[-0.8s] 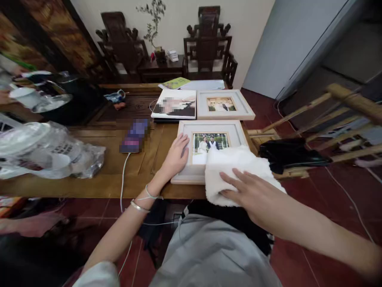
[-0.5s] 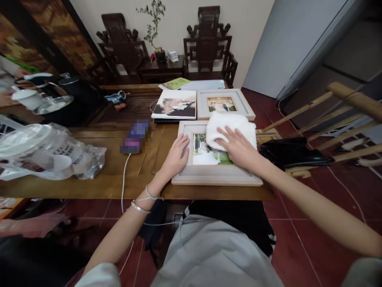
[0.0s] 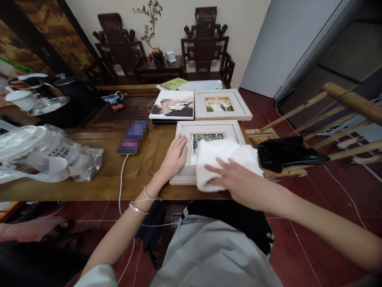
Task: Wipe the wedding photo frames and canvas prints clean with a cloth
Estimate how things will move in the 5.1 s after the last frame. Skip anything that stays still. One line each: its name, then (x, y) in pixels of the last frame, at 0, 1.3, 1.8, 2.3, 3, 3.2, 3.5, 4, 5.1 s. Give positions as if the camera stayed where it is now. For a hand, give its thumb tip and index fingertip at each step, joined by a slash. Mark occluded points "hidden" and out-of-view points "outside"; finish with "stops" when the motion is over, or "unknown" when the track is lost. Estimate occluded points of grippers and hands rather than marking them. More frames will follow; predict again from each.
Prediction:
white fluffy cloth: (227, 163) (253, 164) (261, 168) (252, 176) stops
wooden frame with green garden wedding photo: (209, 147) (208, 149) (189, 145) (216, 87) (262, 94) (267, 94) (279, 85) (297, 59) (219, 104)
wooden frame with golden wedding photo: (219, 104) (219, 104) (219, 104) (217, 104) (215, 104) (217, 103) (222, 101) (222, 107) (194, 154)
left hand: (187, 147)/(189, 139) (184, 149)/(175, 136) (155, 154)/(158, 150) (184, 91)/(186, 91) (208, 114)/(203, 113) (208, 110)/(203, 113) (209, 111)/(207, 109) (182, 125)/(180, 119) (158, 182)/(156, 178)
right hand: (230, 184)/(203, 183) (273, 190)/(240, 185) (281, 198)/(269, 206) (304, 106)/(261, 111) (298, 115)/(305, 107) (305, 118)/(312, 107) (325, 113)/(332, 98) (348, 89)/(356, 72) (241, 113)/(245, 108)

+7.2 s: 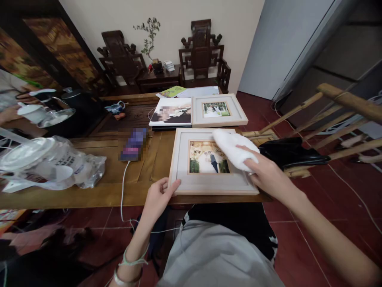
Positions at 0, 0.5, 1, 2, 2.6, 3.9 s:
white fluffy cloth: (236, 149) (234, 148) (201, 127) (252, 160) (248, 151) (230, 162)
left hand: (182, 180)/(176, 189) (181, 160)/(191, 151) (179, 158)/(190, 149) (180, 158)/(192, 148) (181, 156)/(188, 145) (185, 153)/(188, 144)
right hand: (256, 169)/(239, 167) (247, 164)/(227, 160) (195, 138)/(188, 139) (256, 174)/(239, 177) (248, 165)/(233, 163) (236, 180)/(211, 175)

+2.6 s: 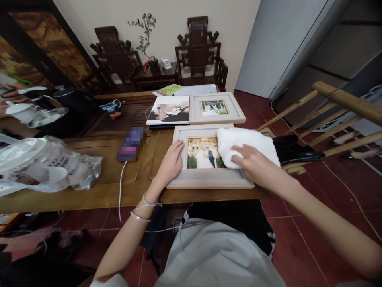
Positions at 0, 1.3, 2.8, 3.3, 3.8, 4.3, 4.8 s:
white fluffy cloth: (247, 149) (229, 161) (227, 137) (223, 157) (222, 140) (217, 151) (217, 142)
right hand: (246, 163)/(232, 161) (235, 178)/(210, 173) (225, 148)/(211, 146) (228, 174)/(204, 169) (220, 151)/(204, 150) (220, 166)/(198, 163) (220, 156)/(199, 154)

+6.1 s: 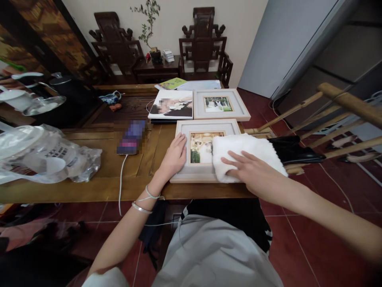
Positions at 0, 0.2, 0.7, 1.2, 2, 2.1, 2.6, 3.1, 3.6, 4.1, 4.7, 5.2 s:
white fluffy cloth: (245, 157) (236, 158) (253, 159) (248, 127) (240, 117) (248, 123) (252, 156) (234, 127) (235, 167) (227, 127) (230, 152) (227, 139)
right hand: (243, 174)/(226, 175) (231, 174)/(216, 175) (243, 176)/(230, 176) (248, 139)/(231, 137) (233, 125)/(222, 129) (241, 130)/(231, 135) (252, 173)/(230, 171) (229, 139)/(218, 134) (240, 187)/(214, 180) (228, 140)/(211, 137) (235, 170)/(209, 164) (227, 154)/(209, 150)

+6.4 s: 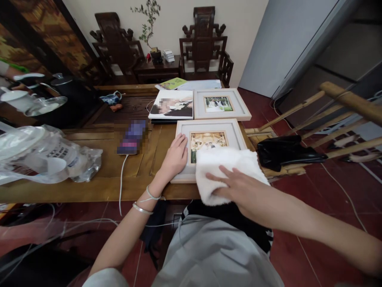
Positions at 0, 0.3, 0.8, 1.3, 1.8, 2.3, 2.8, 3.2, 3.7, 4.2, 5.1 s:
white fluffy cloth: (229, 174) (219, 145) (221, 151) (207, 137) (213, 157) (234, 158) (253, 162) (247, 126) (259, 164) (233, 124) (228, 137)
left hand: (186, 147)/(190, 138) (186, 148)/(190, 138) (185, 148)/(190, 139) (185, 140)/(185, 130) (185, 141)/(187, 133) (186, 145)/(189, 140) stops
right hand: (242, 196)/(208, 195) (222, 161)/(198, 157) (223, 167)/(199, 165) (201, 151)/(186, 148) (210, 174)/(192, 173) (234, 177)/(213, 175) (242, 178)/(227, 176) (243, 138)/(230, 134) (263, 186)/(237, 182) (234, 139)/(217, 132) (232, 152)/(211, 148)

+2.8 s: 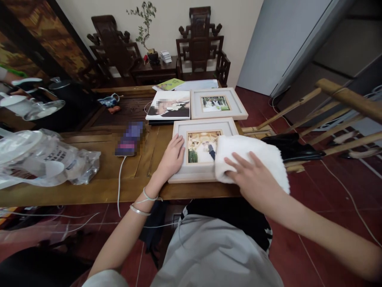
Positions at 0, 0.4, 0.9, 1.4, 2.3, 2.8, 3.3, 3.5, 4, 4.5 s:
white fluffy cloth: (249, 160) (244, 125) (255, 163) (229, 123) (225, 137) (227, 142) (223, 147) (223, 119) (232, 169) (221, 121)
right hand: (239, 177)/(225, 175) (239, 137)/(227, 133) (259, 184)/(235, 181) (231, 138)/(214, 132) (229, 151)/(209, 148) (228, 156)/(211, 155) (230, 163)/(206, 158) (225, 135)/(209, 127) (245, 189)/(213, 186) (224, 133)/(206, 128)

